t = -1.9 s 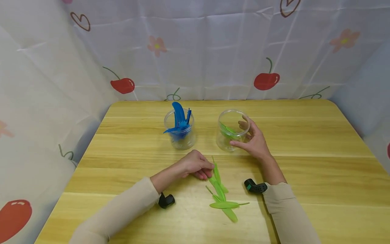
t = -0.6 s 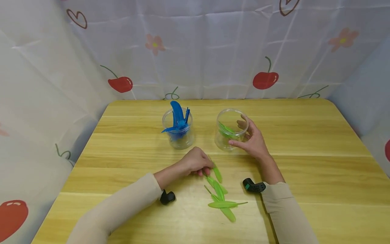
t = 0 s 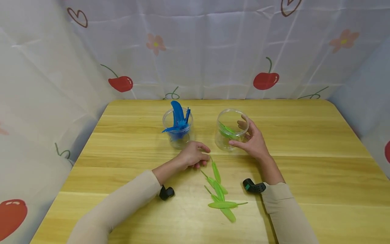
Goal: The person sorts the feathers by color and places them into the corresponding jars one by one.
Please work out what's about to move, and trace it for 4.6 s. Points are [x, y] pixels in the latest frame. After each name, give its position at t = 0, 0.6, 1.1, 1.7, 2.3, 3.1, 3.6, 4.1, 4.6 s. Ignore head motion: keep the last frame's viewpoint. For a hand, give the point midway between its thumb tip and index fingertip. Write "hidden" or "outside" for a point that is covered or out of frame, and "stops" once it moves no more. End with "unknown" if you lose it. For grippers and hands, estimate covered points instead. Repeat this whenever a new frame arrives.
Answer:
green feather: [216, 171] [223, 175] [226, 169] [225, 163] [230, 158] [233, 127] [234, 124] [233, 126] [228, 131]
left hand: [212, 156] [211, 165] [211, 167] [210, 166] [212, 164] [216, 137] [220, 130] [220, 124] [221, 127]

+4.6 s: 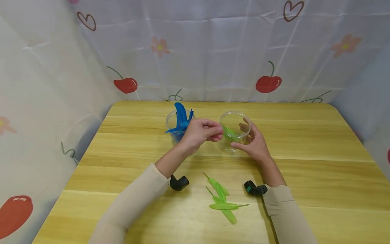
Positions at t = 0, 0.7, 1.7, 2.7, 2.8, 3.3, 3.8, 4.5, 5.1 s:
green feather: [218, 186] [218, 186] [218, 186] [220, 182] [220, 180] [226, 167] [234, 146] [234, 129] [231, 134]
left hand: [223, 128] [215, 155] [208, 174] [206, 177] [207, 176] [210, 170] [218, 155] [224, 132] [226, 131]

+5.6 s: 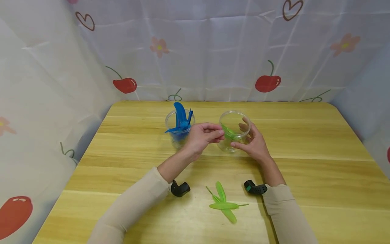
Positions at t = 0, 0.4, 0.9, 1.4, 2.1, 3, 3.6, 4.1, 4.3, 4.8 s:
green feather: [221, 192] [221, 192] [221, 192] [221, 192] [221, 192] [221, 196] [220, 187] [221, 178] [223, 173] [224, 157]
green feather: [225, 205] [225, 205] [225, 205] [225, 205] [225, 205] [225, 205] [224, 195] [224, 190] stops
green feather: [225, 210] [225, 210] [225, 210] [225, 210] [225, 210] [225, 210] [223, 202] stops
left hand: [224, 131] [222, 136] [222, 156] [221, 171] [221, 180] [218, 188] [217, 180] [215, 170] [216, 167] [215, 153]

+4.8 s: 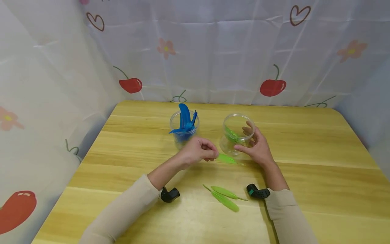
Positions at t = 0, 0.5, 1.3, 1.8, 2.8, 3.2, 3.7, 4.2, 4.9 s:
green feather: [227, 159] [231, 146] [234, 130] [233, 126] hidden hidden hidden hidden hidden
left hand: [219, 155] [222, 145] [226, 128] [226, 124] [224, 139] [224, 152] [226, 170] [227, 180] [228, 189]

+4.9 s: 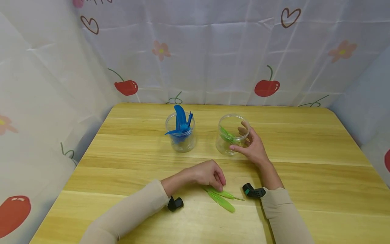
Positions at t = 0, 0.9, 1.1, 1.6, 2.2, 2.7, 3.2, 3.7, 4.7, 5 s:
green feather: [223, 194] [222, 194] [221, 193] [220, 186] [225, 170] [228, 156] [233, 147] [233, 136] hidden hidden
left hand: [225, 189] [223, 193] [224, 191] [223, 184] [226, 170] [228, 156] [234, 147] [233, 137] [230, 140] [226, 147]

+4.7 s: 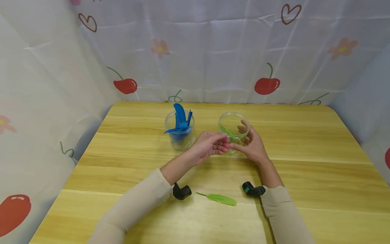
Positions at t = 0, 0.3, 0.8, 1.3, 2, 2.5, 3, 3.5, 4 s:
green feather: [221, 199] [221, 199] [221, 199] [221, 199] [221, 199] [221, 199] [220, 199] [221, 200] [223, 188]
left hand: [230, 138] [226, 146] [217, 153] [211, 161] [205, 178] [201, 189] [201, 193] [200, 195] [202, 187]

